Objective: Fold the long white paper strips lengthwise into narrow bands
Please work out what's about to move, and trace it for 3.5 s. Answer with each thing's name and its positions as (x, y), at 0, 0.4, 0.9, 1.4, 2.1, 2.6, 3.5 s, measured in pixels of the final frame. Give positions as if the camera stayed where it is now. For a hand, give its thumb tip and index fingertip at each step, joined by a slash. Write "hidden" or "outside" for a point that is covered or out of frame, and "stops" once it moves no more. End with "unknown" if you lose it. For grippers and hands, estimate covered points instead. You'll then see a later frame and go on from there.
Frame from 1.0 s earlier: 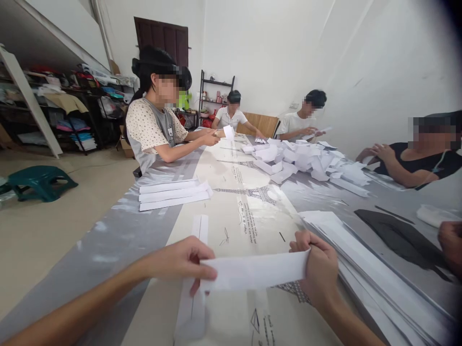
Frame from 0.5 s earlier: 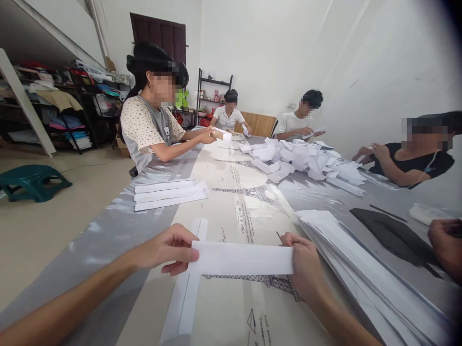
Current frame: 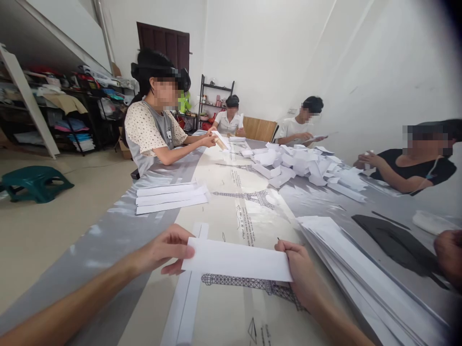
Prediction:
folded white paper strip: (238, 260) (239, 258) (245, 274) (235, 235) (232, 236) (225, 243) (173, 206)
left hand: (195, 253)/(185, 269) (195, 245)/(186, 264) (203, 267)/(183, 287) (192, 224)/(175, 240) (192, 230)/(198, 222) (195, 232)/(204, 235) (177, 222)/(173, 221)
right hand: (281, 261)/(287, 261) (285, 261)/(296, 266) (281, 263)/(289, 266) (272, 246)/(270, 250) (264, 248)/(268, 250) (253, 261)/(251, 244) (260, 257)/(252, 245)

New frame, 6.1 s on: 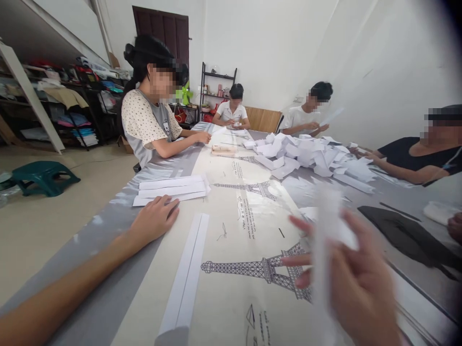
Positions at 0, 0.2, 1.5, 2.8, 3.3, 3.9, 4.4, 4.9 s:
wide white paper strip: (326, 259) (261, 281) (225, 263) (208, 244) (206, 245) (207, 245) (212, 241) (201, 239)
left hand: (175, 209)/(178, 202) (174, 207)/(176, 199) (218, 247)/(205, 270) (224, 249)/(209, 287) (218, 239)/(213, 283) (212, 235)/(216, 279) (200, 224)/(223, 265) (223, 249)/(214, 269)
right hand: (316, 273)/(321, 240) (266, 243)/(269, 222) (234, 286)/(227, 253) (241, 266)/(234, 253) (240, 273)/(224, 251) (247, 276)/(236, 261) (248, 269)/(236, 262) (235, 286)/(233, 283)

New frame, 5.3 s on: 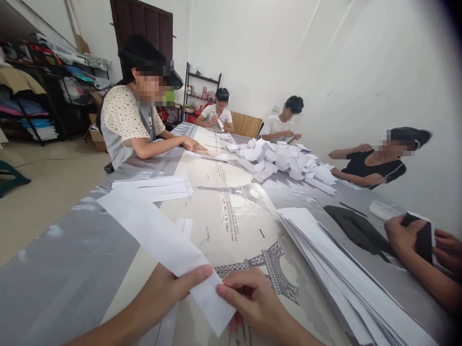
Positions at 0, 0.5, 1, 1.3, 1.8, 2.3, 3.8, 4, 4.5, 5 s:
wide white paper strip: (167, 246) (172, 251) (184, 255) (191, 247) (206, 247) (237, 252) (237, 243) (237, 247) (224, 262) (213, 282)
left hand: (210, 264)/(197, 281) (212, 265)/(205, 273) (212, 266)/(201, 274) (213, 270)/(200, 282) (221, 298)/(218, 308) (222, 315)/(228, 314) (210, 267)/(210, 280) (216, 281)/(209, 283) (215, 287)/(218, 284) (219, 296)/(226, 290)
right hand: (218, 288)/(222, 313) (220, 288)/(226, 309) (215, 297)/(225, 313) (214, 298)/(230, 320) (218, 302)/(235, 335) (232, 276)/(239, 296) (262, 233)/(271, 253) (261, 235)/(271, 256) (242, 250)/(248, 274) (234, 261)/(237, 281)

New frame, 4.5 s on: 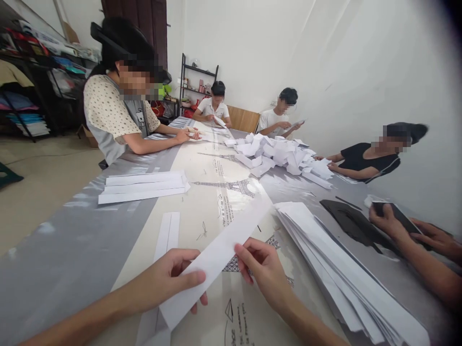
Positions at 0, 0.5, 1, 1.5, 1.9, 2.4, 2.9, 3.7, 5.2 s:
wide white paper strip: (219, 256) (207, 275) (196, 292) (191, 304) (187, 308) (188, 297) (205, 288) (205, 297) (217, 310)
left hand: (209, 280)/(213, 277) (213, 289)/(220, 283) (214, 301)/(214, 317) (216, 294)/(211, 306) (218, 288)/(210, 312) (211, 261)/(213, 266) (212, 264)/(210, 267) (220, 285)/(222, 286) (206, 250)/(206, 263)
right hand: (236, 244)/(242, 267) (228, 254)/(231, 274) (223, 261)/(233, 280) (226, 253)/(238, 274) (231, 249)/(245, 271) (233, 253)/(221, 249) (228, 258)/(218, 248) (219, 266)/(212, 268) (214, 275)/(221, 294)

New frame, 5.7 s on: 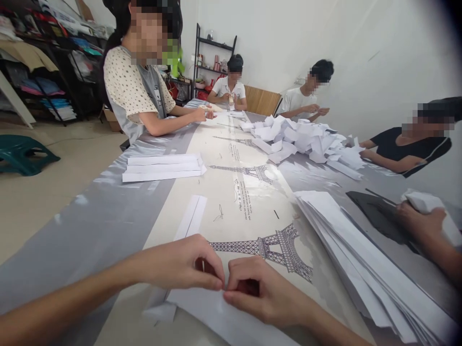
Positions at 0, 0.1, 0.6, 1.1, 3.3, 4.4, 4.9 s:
wide white paper strip: (225, 315) (226, 314) (235, 300) (231, 292) (207, 272) (196, 293) (192, 294)
left hand: (224, 287)/(227, 295) (226, 287)/(226, 295) (220, 266)/(208, 280) (209, 261)/(192, 275) (205, 251)/(192, 264) (214, 269)/(185, 263) (221, 265)/(196, 273)
right hand: (226, 300)/(238, 311) (226, 296)/(236, 307) (233, 280)/(242, 293) (240, 278)/(243, 290) (251, 278)/(237, 254) (242, 270)/(246, 285) (245, 265)/(245, 281)

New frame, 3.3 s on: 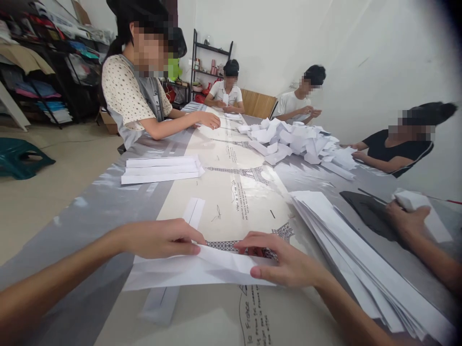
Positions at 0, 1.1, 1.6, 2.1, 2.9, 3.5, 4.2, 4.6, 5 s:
wide white paper strip: (206, 269) (195, 290) (192, 290) (186, 287) (188, 288) (188, 298) (190, 310) (190, 314) (197, 304)
left hand: (204, 249)/(191, 262) (213, 266)/(185, 260) (220, 262)/(195, 270) (219, 262)/(197, 267) (219, 254)/(199, 270) (225, 266)/(209, 282) (228, 269)/(211, 287) (227, 273)/(208, 291) (222, 269)/(203, 284)
right hand: (249, 275)/(235, 252) (240, 267)/(244, 282) (242, 261)/(243, 278) (247, 256)/(245, 265) (252, 254)/(256, 270) (251, 261)/(252, 276) (245, 263)/(259, 285) (239, 272)/(252, 288) (244, 278)/(253, 289)

